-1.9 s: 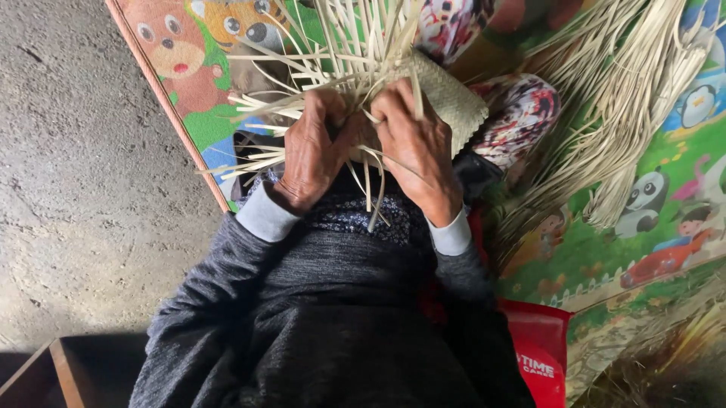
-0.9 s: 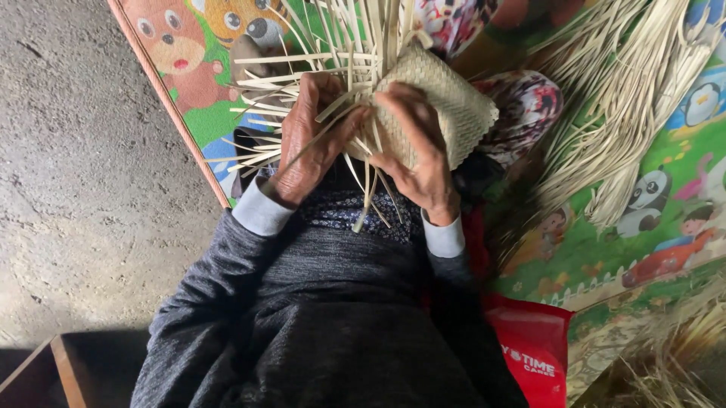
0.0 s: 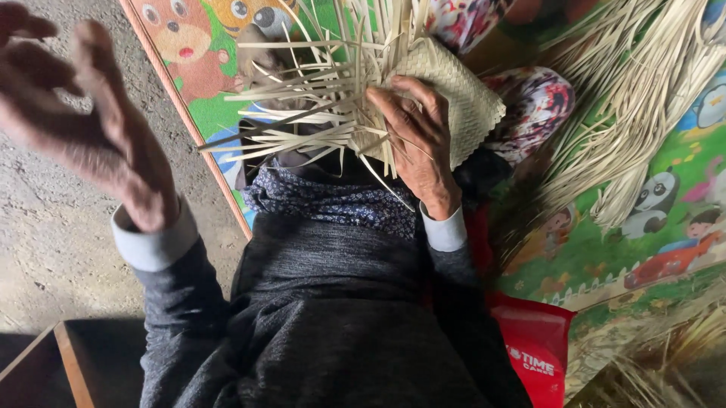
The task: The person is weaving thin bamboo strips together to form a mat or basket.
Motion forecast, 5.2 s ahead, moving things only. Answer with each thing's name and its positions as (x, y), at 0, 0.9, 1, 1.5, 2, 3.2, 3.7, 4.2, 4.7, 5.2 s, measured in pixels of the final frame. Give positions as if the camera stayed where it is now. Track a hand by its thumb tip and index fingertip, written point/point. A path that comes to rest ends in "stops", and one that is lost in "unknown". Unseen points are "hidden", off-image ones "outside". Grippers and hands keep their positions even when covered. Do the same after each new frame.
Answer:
left hand: (173, 211)/(90, 57) (349, 98)/(352, 96) (349, 95)/(354, 95) (349, 101)/(357, 104) (352, 108)/(355, 113) (367, 110)/(367, 110) (367, 107)/(369, 100) (371, 109)/(365, 116) (369, 101)/(374, 111) (374, 110)/(372, 103)
right hand: (379, 115)/(369, 94) (366, 105)/(365, 80) (362, 104)/(362, 78) (361, 98)/(362, 98) (362, 112)/(359, 113) (382, 91)/(381, 81) (372, 106)/(377, 84) (376, 91)/(375, 85) (379, 112)/(372, 108) (383, 116)/(378, 81)

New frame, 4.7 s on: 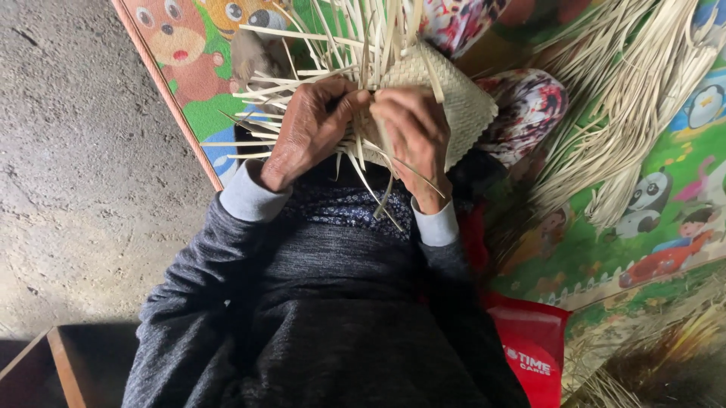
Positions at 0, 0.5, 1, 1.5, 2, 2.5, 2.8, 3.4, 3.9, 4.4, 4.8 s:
left hand: (368, 101)/(372, 112) (373, 110)/(370, 103) (377, 107)/(358, 91) (374, 112)/(376, 87) (373, 99)/(359, 85) (362, 89)/(354, 91) (357, 105)/(349, 102) (343, 97)/(353, 97) (349, 106)/(357, 99) (351, 104)/(356, 100) (349, 105)/(357, 105)
right hand: (377, 112)/(371, 108) (381, 116)/(377, 81) (380, 117)/(377, 76) (393, 112)/(389, 82) (384, 111)/(420, 69) (381, 118)/(375, 92) (382, 134)/(372, 89) (373, 117)/(389, 84) (365, 94)/(365, 95) (363, 90)/(363, 89) (363, 100)/(367, 99)

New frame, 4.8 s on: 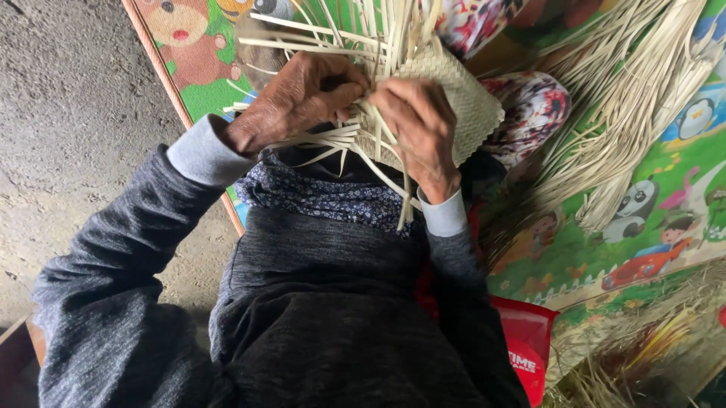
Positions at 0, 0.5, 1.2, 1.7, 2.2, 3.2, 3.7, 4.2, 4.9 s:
left hand: (358, 100)/(365, 101) (365, 105)/(366, 103) (372, 114)/(372, 113) (375, 104)/(375, 107) (377, 102)/(384, 92) (383, 108)/(380, 93) (378, 130)/(357, 86) (363, 140)/(365, 87) (356, 123)/(360, 94)
right hand: (370, 97)/(374, 95) (370, 108)/(371, 108) (378, 87)/(380, 83) (397, 86)/(395, 74) (390, 99)/(394, 64) (384, 123)/(377, 117) (389, 125)/(383, 124) (384, 123)/(383, 112) (376, 114)/(380, 107)

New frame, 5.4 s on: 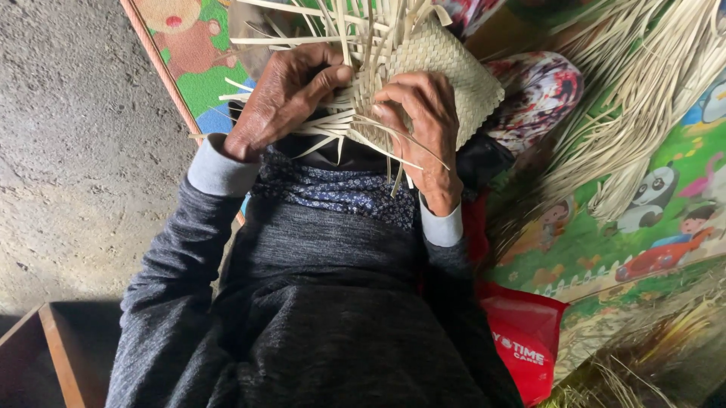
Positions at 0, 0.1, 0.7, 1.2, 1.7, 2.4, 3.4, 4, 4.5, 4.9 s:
left hand: (349, 79)/(347, 84) (349, 77)/(347, 82) (349, 76)/(348, 80) (345, 93)/(353, 57) (349, 101)/(368, 88) (361, 97)/(347, 72) (349, 78)/(340, 72) (345, 97)/(341, 85) (342, 96)/(342, 91) (352, 105)/(348, 100)
right hand: (371, 105)/(375, 102) (370, 104)/(377, 101) (369, 104)/(376, 96) (375, 101)/(388, 76) (356, 122)/(352, 113) (385, 143)/(369, 136) (383, 106)/(384, 74) (388, 106)/(385, 76) (392, 99)/(392, 77) (405, 95)/(404, 82)

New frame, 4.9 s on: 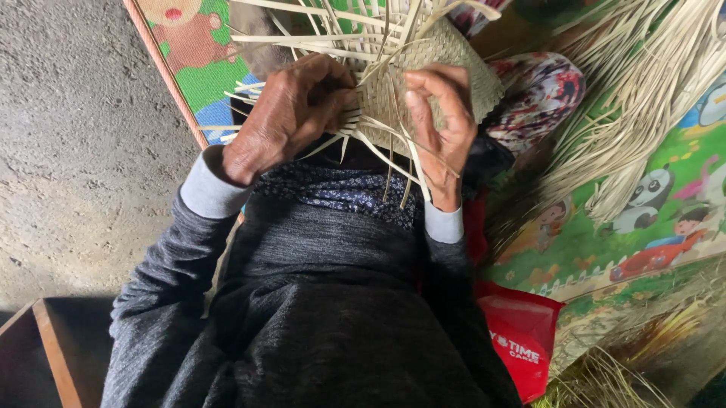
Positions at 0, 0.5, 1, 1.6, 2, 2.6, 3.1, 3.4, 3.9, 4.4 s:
left hand: (353, 101)/(349, 95) (353, 104)/(348, 98) (345, 86)/(344, 85) (352, 92)/(355, 82) (351, 94)/(361, 84) (349, 90)/(356, 85) (357, 94)/(353, 86) (343, 91)/(352, 85) (352, 87)/(329, 90) (346, 110)/(340, 102)
right hand: (407, 91)/(407, 77) (388, 96)/(403, 63) (404, 91)/(411, 72) (396, 98)/(399, 89) (367, 93)/(368, 71) (383, 90)/(390, 63) (388, 79)/(402, 68) (390, 54)/(411, 67) (365, 102)/(365, 84) (378, 84)/(391, 75)

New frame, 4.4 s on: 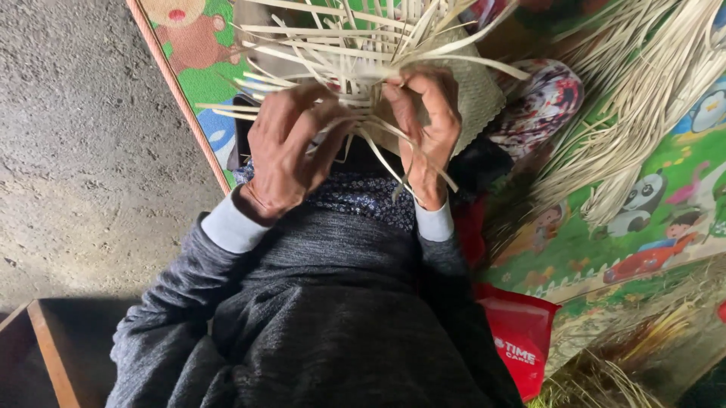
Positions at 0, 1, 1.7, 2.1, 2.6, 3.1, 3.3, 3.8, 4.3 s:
left hand: (350, 115)/(344, 106) (381, 160)/(383, 143) (359, 105)/(369, 92) (357, 103)/(361, 103) (372, 105)/(355, 92) (371, 105)/(355, 89) (370, 109)/(361, 97) (371, 107)/(365, 99) (369, 104)/(376, 94)
right hand: (381, 89)/(394, 80) (356, 116)/(365, 108) (390, 94)/(408, 74) (357, 121)/(369, 95) (389, 117)/(384, 113) (399, 111)/(382, 96) (387, 117)/(381, 93) (376, 110)/(373, 85) (367, 106)/(383, 84)

